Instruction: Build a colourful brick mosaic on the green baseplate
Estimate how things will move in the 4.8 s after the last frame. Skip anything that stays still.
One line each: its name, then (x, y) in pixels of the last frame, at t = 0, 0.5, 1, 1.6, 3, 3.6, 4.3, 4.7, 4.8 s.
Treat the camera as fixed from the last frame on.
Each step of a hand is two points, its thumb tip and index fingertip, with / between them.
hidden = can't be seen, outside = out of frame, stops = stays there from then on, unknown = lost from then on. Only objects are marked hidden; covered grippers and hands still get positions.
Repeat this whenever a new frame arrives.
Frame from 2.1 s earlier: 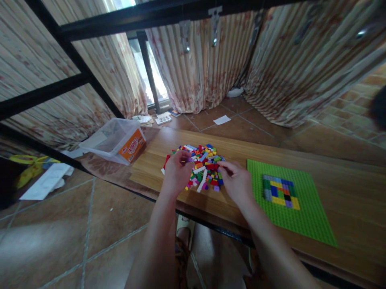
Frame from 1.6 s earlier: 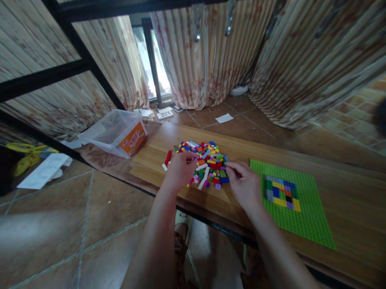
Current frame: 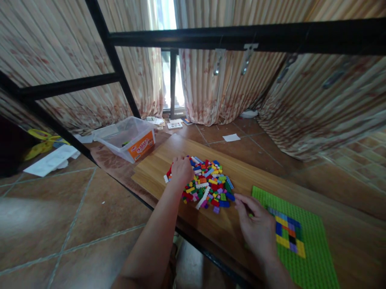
dark blue brick: hidden hidden (242, 197) (246, 195) (241, 199) (232, 192) (227, 196) hidden hidden
left hand: (188, 168)/(188, 165) (191, 166)/(193, 165) (245, 196)/(241, 194) (247, 193)/(244, 193) (209, 183)/(214, 187) (206, 178)/(207, 181) (182, 186)/(182, 183) (190, 183)/(190, 182) (198, 185)/(198, 183)
right hand: (237, 202)/(233, 198) (238, 201)/(234, 197) (246, 195)/(241, 193) (253, 194)/(247, 192) (229, 190)/(228, 194) (222, 187)/(223, 183) (219, 189)/(216, 183) (220, 187)/(217, 184) (217, 186)/(214, 185)

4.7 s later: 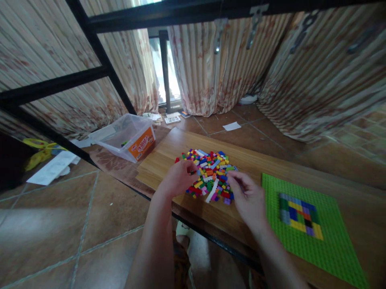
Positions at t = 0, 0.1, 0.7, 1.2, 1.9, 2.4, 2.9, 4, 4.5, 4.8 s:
left hand: (197, 176)/(198, 175) (206, 178)/(206, 176) (227, 175)/(231, 175) (234, 179)/(236, 180) (232, 176)/(233, 175) (230, 178)/(232, 175) (225, 178)/(227, 171) (237, 180)/(242, 178) stops
right hand: (230, 178)/(226, 174) (227, 177)/(223, 176) (228, 177)/(225, 177) (235, 174)/(230, 172) (235, 174)/(233, 174) (235, 175)/(234, 175) (230, 180)/(227, 174) (241, 173)/(237, 174) stops

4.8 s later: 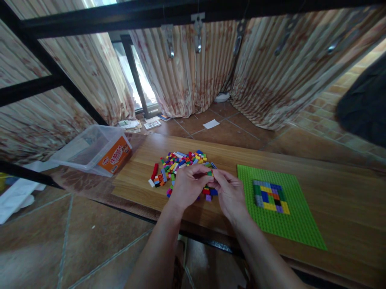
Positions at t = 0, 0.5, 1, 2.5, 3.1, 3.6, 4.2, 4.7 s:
left hand: (213, 176)/(214, 174) (204, 169)/(206, 168) (199, 170)/(204, 167) (208, 168)/(209, 176) (202, 166)/(207, 172) (199, 167)/(204, 173) (195, 167)/(200, 172) (189, 170)/(193, 169)
right hand: (213, 171)/(211, 173) (207, 175)/(209, 170) (206, 177)/(204, 170) (205, 177)/(204, 178) (206, 179)/(204, 176) (204, 177)/(202, 175) (204, 179)/(204, 177) (206, 180)/(204, 174)

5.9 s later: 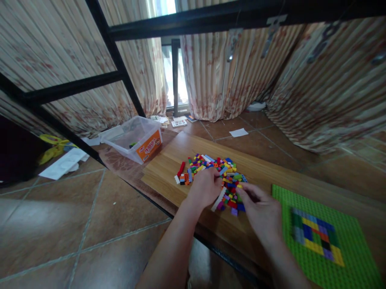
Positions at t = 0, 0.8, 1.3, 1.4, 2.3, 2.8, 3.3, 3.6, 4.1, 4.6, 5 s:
long grey-blue brick: hidden hidden hidden hidden (244, 183) (243, 183) hidden hidden hidden (192, 178) (192, 178)
left hand: (219, 179)/(221, 182) (189, 174)/(188, 167) (191, 180)/(193, 169) (195, 180)/(198, 167) (246, 189)/(247, 190) (249, 186)/(245, 187) (207, 177)/(211, 175) (206, 177)/(210, 178) (188, 173)/(189, 172) (185, 173)/(189, 173) (191, 179)/(196, 172)
right hand: (238, 188)/(237, 185) (238, 188)/(237, 184) (239, 188)/(237, 185) (240, 188)/(237, 184) (248, 181)/(244, 185) (251, 181)/(246, 188) (238, 184)/(237, 183) (236, 186)/(232, 183) (237, 188)/(234, 183) (241, 189)/(238, 187) (243, 190)/(239, 187)

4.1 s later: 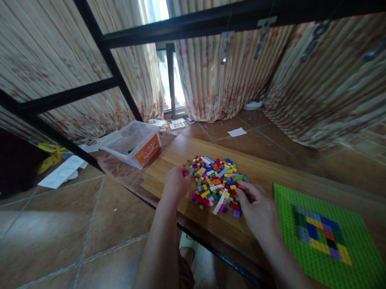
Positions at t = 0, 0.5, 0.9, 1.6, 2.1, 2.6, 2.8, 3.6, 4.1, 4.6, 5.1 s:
small pink brick: hidden hidden hidden (213, 173) (242, 182) hidden hidden hidden hidden hidden hidden
left hand: (188, 176)/(190, 175) (186, 176)/(190, 176) (192, 182)/(196, 175) (218, 179)/(219, 174) (250, 187)/(248, 187) (250, 184)/(247, 191) (250, 181)/(248, 189) (245, 185)/(248, 190) (245, 184)/(248, 189) (243, 186)/(245, 195) (207, 176)/(209, 181)
right hand: (238, 189)/(236, 185) (242, 191)/(239, 188) (245, 191)/(240, 188) (243, 188)/(237, 185) (250, 185)/(245, 190) (252, 186)/(246, 191) (257, 185)/(251, 189) (250, 185)/(248, 192) (248, 188)/(246, 192) (245, 190)/(245, 195) (228, 178)/(227, 180)

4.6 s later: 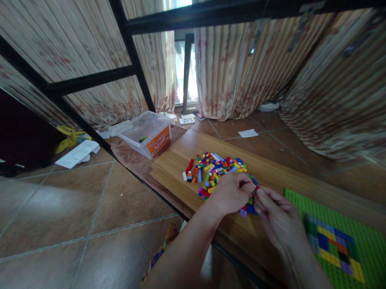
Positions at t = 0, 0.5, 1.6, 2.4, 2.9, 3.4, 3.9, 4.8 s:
small light blue brick: hidden hidden hidden hidden (272, 197) (292, 205) (299, 202) (293, 200)
left hand: (254, 186)/(255, 195) (216, 172)/(218, 177) (187, 179)/(192, 177) (252, 188)/(248, 181) (275, 196)/(274, 198) (291, 203)/(290, 214) (310, 203)/(294, 209) (293, 197)/(282, 204)
right hand: (256, 190)/(255, 195) (238, 176)/(237, 178) (241, 180)/(235, 177) (251, 181)/(247, 178) (283, 195)/(273, 191) (300, 201)/(290, 214) (312, 202)/(300, 208) (297, 198)/(287, 204)

